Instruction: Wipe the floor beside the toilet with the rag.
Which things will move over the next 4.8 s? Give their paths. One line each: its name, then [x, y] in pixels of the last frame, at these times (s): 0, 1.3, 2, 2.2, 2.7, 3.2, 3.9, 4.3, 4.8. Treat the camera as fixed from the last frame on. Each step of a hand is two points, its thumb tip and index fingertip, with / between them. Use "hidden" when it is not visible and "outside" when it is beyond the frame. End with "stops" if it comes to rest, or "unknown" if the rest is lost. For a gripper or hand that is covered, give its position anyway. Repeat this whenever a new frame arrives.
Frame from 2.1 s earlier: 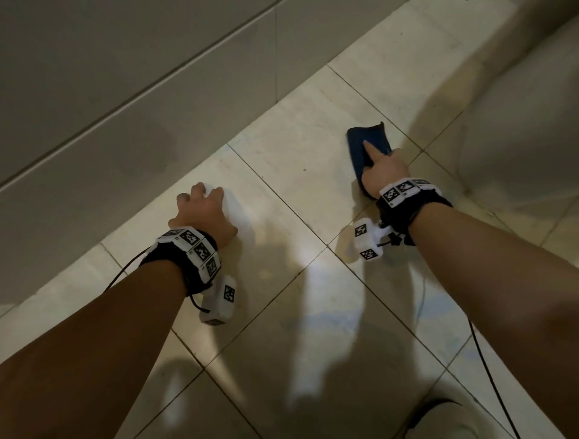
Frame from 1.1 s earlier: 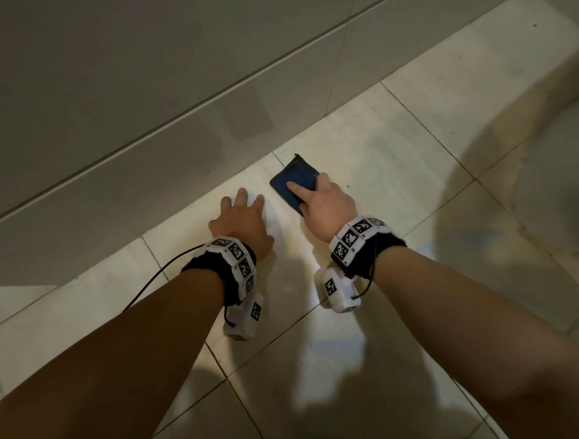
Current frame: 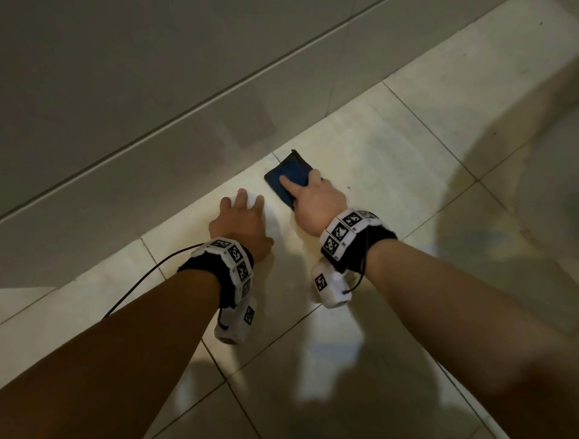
dark blue rag: [293, 179] [372, 189] [387, 193] [420, 164] [351, 128] [315, 170] [495, 324] [544, 400] outside
left hand: [272, 240]/[260, 195] [273, 239]/[261, 198] [283, 213]/[258, 186] [283, 215]/[259, 193] [283, 215]/[262, 191] [281, 215]/[257, 187] [361, 275]/[358, 225] [453, 368]/[450, 311] [482, 364]/[485, 328]
right hand: [299, 202]/[283, 173] [370, 203]/[363, 168] [379, 206]/[382, 175] [413, 177]/[417, 146] [350, 153]/[347, 119] [317, 200]/[309, 164] [496, 344]/[501, 293] [554, 417]/[563, 367] outside

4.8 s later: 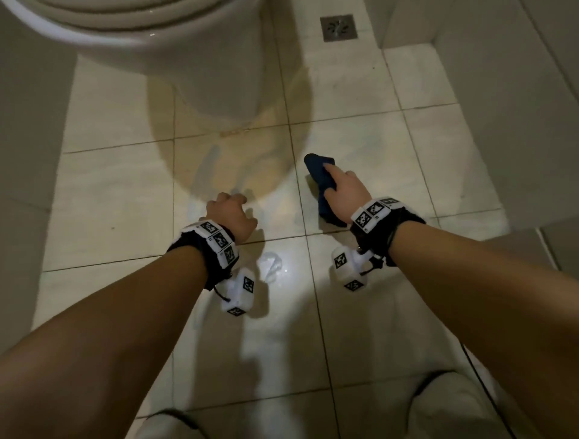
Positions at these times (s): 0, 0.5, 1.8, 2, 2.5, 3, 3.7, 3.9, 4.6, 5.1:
dark blue rag: [324, 184] [324, 198] [313, 170] [314, 185] [316, 194] [309, 170] [359, 140] [340, 163] [336, 187] [416, 187]
left hand: [253, 218]/[242, 200] [255, 232]/[247, 213] [263, 240]/[253, 214] [264, 240]/[254, 214] [263, 238]/[254, 210] [285, 227]/[266, 194] [284, 228]/[267, 197] stops
right hand: [329, 186]/[327, 163] [329, 199]/[324, 180] [302, 191]/[305, 161] [306, 207]/[305, 177] [309, 210]/[310, 190] [304, 185]/[301, 162] [354, 155]/[353, 131] [340, 181]/[332, 153] [340, 212]/[332, 179] [404, 206]/[411, 176]

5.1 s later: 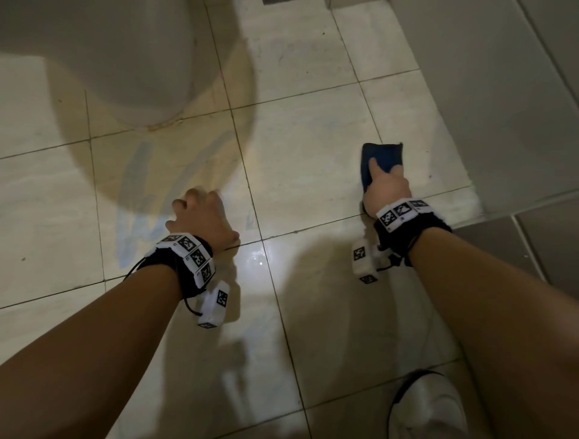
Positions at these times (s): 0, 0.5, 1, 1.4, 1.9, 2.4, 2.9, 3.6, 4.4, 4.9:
dark blue rag: [382, 171] [261, 199] [342, 164] [306, 184] [256, 155] [283, 117] [365, 117] [258, 129] [313, 146] [274, 189]
left hand: [239, 238]/[215, 203] [238, 236]/[214, 198] [238, 236]/[214, 201] [238, 237]/[213, 202] [235, 233]/[215, 197] [231, 229]/[217, 198] [236, 231]/[216, 197] [235, 233]/[214, 202] [235, 235]/[212, 207] [193, 242]/[174, 202]
right hand: [370, 194]/[375, 159] [272, 231]/[251, 196] [341, 188]/[335, 154] [309, 215]/[297, 178] [264, 183]/[248, 151] [281, 132]/[275, 106] [353, 144]/[361, 108] [265, 154]/[251, 124] [309, 174]/[305, 137] [270, 215]/[265, 178]

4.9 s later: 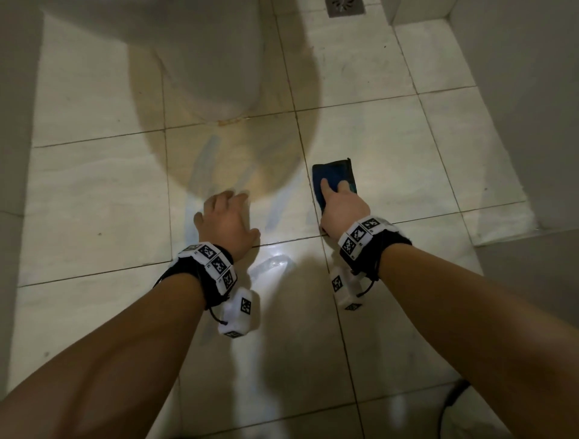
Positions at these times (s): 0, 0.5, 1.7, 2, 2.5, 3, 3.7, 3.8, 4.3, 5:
dark blue rag: [335, 188] [296, 202] [256, 218] [296, 190] [297, 209] [294, 182] [292, 170] [286, 184] [281, 202] [302, 141]
left hand: [258, 231]/[244, 192] [222, 240]/[205, 206] [213, 259]/[187, 229] [212, 260]/[186, 229] [210, 255]/[185, 232] [219, 244]/[183, 217] [220, 245]/[186, 219] [220, 245]/[186, 219] [174, 233]/[167, 220] [167, 229]/[141, 209]
right hand: [330, 213]/[327, 177] [301, 220]/[288, 192] [271, 248]/[247, 215] [300, 211]/[286, 183] [293, 229]/[286, 198] [289, 199]/[284, 170] [288, 186]/[280, 158] [285, 204]/[275, 173] [276, 225]/[273, 192] [298, 148]/[298, 126]

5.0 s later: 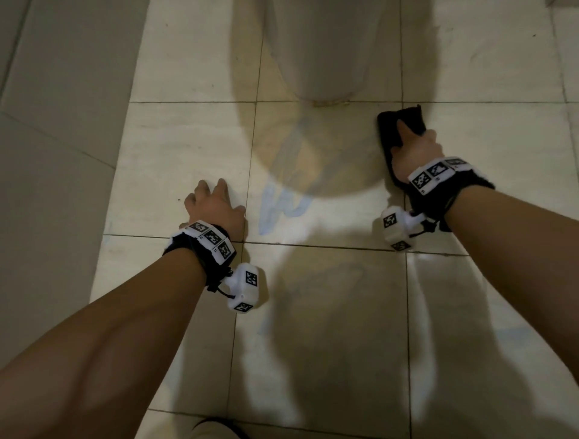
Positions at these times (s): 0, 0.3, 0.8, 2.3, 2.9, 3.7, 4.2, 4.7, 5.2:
dark blue rag: [403, 139] [400, 134] [317, 184] [314, 200] [377, 173] [312, 211] [288, 226] [283, 170] [293, 229]
left hand: [239, 207]/[217, 182] [240, 208]/[221, 184] [241, 209]/[220, 185] [242, 212]/[221, 191] [241, 211]/[221, 191] [233, 218]/[222, 190] stops
right hand: [397, 147]/[403, 120] [395, 148]/[395, 119] [328, 208]/[305, 177] [326, 219]/[301, 191] [375, 191]/[367, 163] [315, 228]/[294, 204] [277, 245]/[261, 228] [269, 176]/[258, 160] [273, 239]/[256, 223]

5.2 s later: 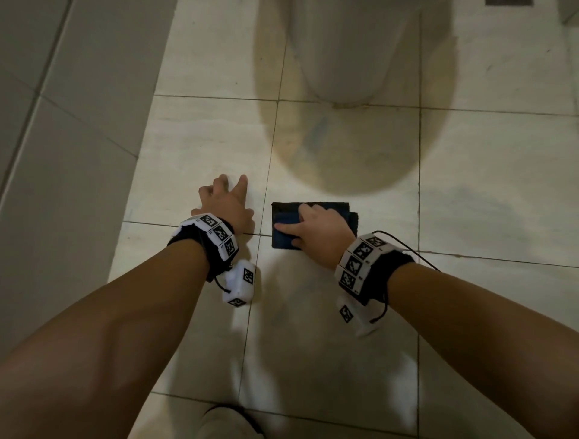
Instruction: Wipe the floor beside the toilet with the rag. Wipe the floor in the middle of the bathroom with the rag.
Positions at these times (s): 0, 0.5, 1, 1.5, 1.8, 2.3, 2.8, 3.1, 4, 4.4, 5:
dark blue rag: [309, 224] [311, 163] [326, 130] [371, 167] [363, 149] [291, 147] [386, 147] [371, 140] [312, 213] [404, 203] [436, 206]
left hand: [250, 212]/[243, 178] [249, 212]/[243, 177] [250, 211]/[243, 175] [250, 213]/[244, 178] [249, 210]/[243, 176] [249, 210]/[244, 176] [250, 213]/[244, 176] [248, 213]/[244, 177] [251, 211]/[244, 183] [251, 223]/[246, 196] [279, 205]/[272, 203]
right hand: [290, 233]/[274, 216] [297, 168]/[289, 150] [317, 132]/[320, 111] [365, 169]/[368, 148] [357, 151]/[360, 130] [281, 156]/[277, 135] [375, 145]/[381, 125] [365, 143]/[366, 122] [297, 218]/[283, 198] [390, 207]/[383, 183] [424, 225]/[424, 189]

